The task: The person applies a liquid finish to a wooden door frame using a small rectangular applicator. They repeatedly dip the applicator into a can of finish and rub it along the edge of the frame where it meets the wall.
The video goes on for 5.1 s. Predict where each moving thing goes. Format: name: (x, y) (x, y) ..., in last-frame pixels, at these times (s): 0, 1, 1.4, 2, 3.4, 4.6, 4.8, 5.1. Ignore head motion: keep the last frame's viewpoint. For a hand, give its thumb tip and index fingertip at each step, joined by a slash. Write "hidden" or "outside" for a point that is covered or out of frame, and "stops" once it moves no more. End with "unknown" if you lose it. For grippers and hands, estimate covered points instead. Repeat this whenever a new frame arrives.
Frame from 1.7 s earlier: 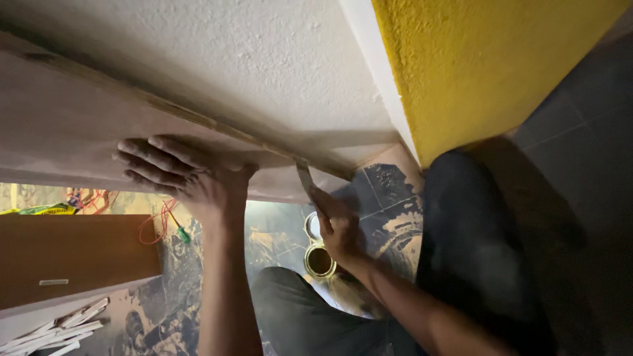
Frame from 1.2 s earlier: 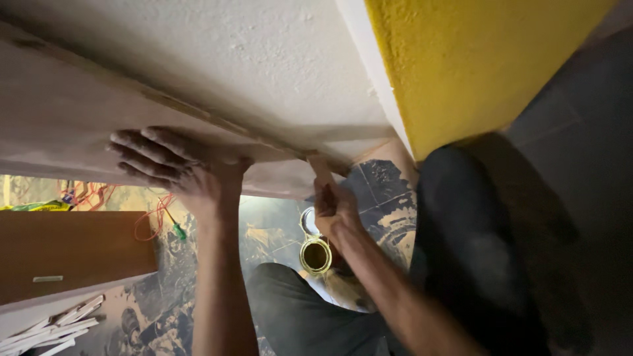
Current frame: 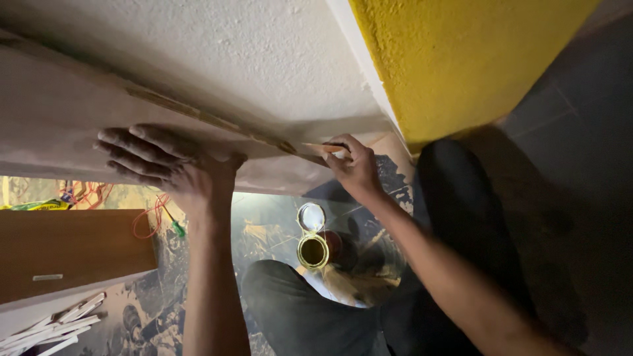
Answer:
orange rectangular applicator card: (324, 148) (289, 135) (315, 142) (295, 156) (314, 160) (299, 168) (329, 154) (320, 163)
left hand: (243, 142)/(128, 139) (243, 146)/(131, 140) (236, 146)/(131, 142) (238, 143)/(137, 142) (239, 144)/(135, 140) (240, 147)/(146, 150) (244, 142)/(119, 127) (233, 137)/(139, 147)
right hand: (326, 155)/(329, 146) (320, 143)/(304, 135) (331, 149)/(324, 142) (310, 161)/(300, 149) (327, 173)/(322, 159) (319, 175)/(315, 165) (337, 161)/(334, 150) (331, 174)/(330, 169)

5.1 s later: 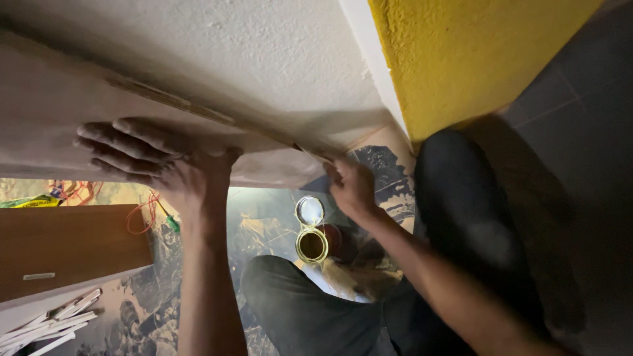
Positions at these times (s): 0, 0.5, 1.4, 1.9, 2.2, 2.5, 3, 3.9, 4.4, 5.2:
orange rectangular applicator card: (316, 155) (316, 156) (323, 163) (333, 158) (322, 158) (302, 135) (253, 111) (234, 131) (224, 125) (231, 128)
left hand: (225, 128)/(124, 139) (240, 129)/(106, 112) (246, 134)/(123, 133) (233, 122)/(116, 123) (242, 133)/(126, 130) (245, 141)/(137, 138) (238, 141)/(122, 123) (243, 150)/(134, 126) (247, 136)/(140, 123) (244, 148)/(145, 125)
right hand: (328, 167)/(327, 161) (327, 162)/(334, 175) (333, 171)/(326, 161) (342, 171)/(339, 161) (330, 164)/(333, 161) (308, 137)/(312, 129) (272, 113)/(261, 97) (249, 137)/(237, 122) (247, 139)/(234, 120) (257, 149)/(246, 127)

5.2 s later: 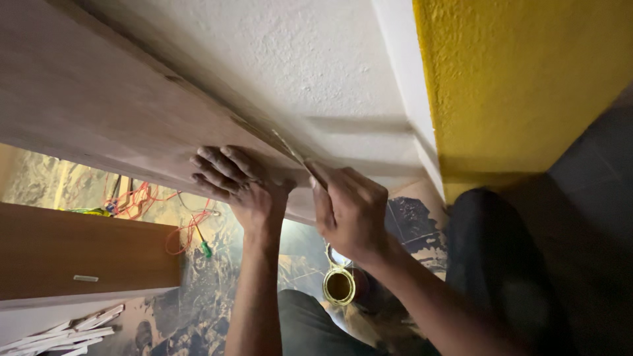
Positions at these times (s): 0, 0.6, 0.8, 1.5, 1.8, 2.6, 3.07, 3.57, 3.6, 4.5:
orange rectangular applicator card: (299, 158) (295, 173) (313, 172) (298, 172) (318, 177) (302, 180) (304, 181) (272, 175) (274, 178) (245, 171)
left hand: (296, 177)/(221, 151) (299, 170)/(214, 151) (292, 180)/(212, 150) (297, 170)/(211, 147) (293, 176)/(208, 149) (292, 172)/(205, 153) (290, 173)/(204, 152) (255, 160)/(203, 156) (253, 160)/(202, 156) (250, 171)/(221, 168)
right hand: (317, 178)/(311, 159) (317, 200)/(305, 175) (330, 185)/(327, 181) (320, 194)/(309, 175) (336, 194)/(328, 183) (321, 204)/(310, 181) (325, 201)/(315, 182) (291, 207)/(283, 186) (293, 211)/(284, 188) (252, 201)/(253, 184)

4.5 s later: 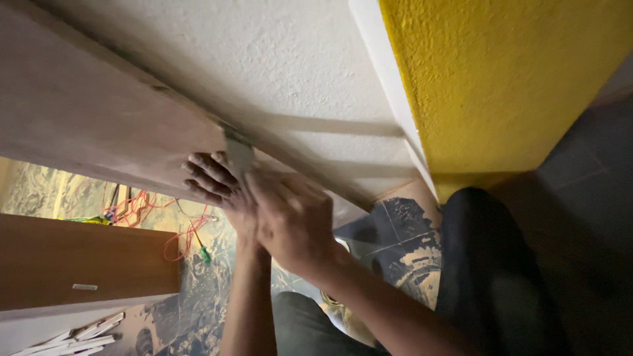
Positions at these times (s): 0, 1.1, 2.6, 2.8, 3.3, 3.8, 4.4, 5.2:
orange rectangular applicator card: (240, 158) (338, 266) (357, 271) (361, 272) (361, 278) (355, 266) (365, 238) outside
left hand: (246, 161)/(215, 157) (297, 284)/(262, 271) (299, 277)/(275, 272) (300, 277)/(277, 271) (300, 276)/(278, 271) (299, 276)/(278, 270) (284, 282)/(262, 277) unknown
right hand: (249, 191)/(249, 173) (337, 264)/(343, 262) (354, 253)/(359, 254) (354, 253)/(358, 255) (353, 259)/(360, 261) (373, 261)/(365, 256) (373, 242)/(368, 240) outside

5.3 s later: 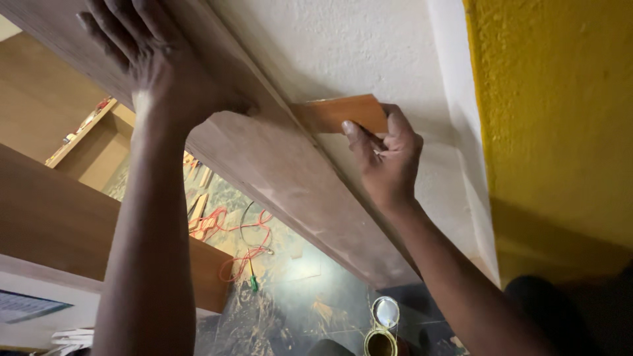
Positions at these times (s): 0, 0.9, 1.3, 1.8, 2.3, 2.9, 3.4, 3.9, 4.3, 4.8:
orange rectangular applicator card: (339, 115) (332, 103) (290, 74) (273, 31) (250, 1) outside outside outside (296, 59) (297, 36)
left hand: (254, 102)/outside (250, 92)/outside (249, 83)/outside (251, 69)/outside (254, 82)/outside (241, 37)/outside (244, 70)/outside (249, 80)/outside (254, 89)/outside (254, 91)/outside
right hand: (349, 124)/(357, 113) (333, 105)/(340, 89) (293, 77)/(297, 56) (267, 37)/(269, 12) (256, 19)/outside (219, 3)/outside outside outside (320, 69)/(314, 61) (318, 46)/(314, 41)

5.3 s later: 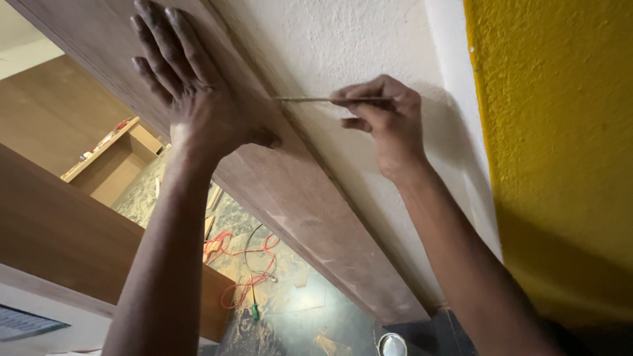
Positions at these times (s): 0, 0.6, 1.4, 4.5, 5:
orange rectangular applicator card: (331, 100) (344, 134) (364, 152) (365, 214) (365, 212)
left hand: (282, 133)/(163, 17) (279, 134)/(170, 26) (278, 143)/(178, 43) (266, 158)/(234, 90) (270, 159)/(226, 79)
right hand: (356, 105)/(354, 102) (353, 141)/(352, 131) (375, 162)/(376, 150) (386, 231)/(383, 217) (375, 219)/(372, 206)

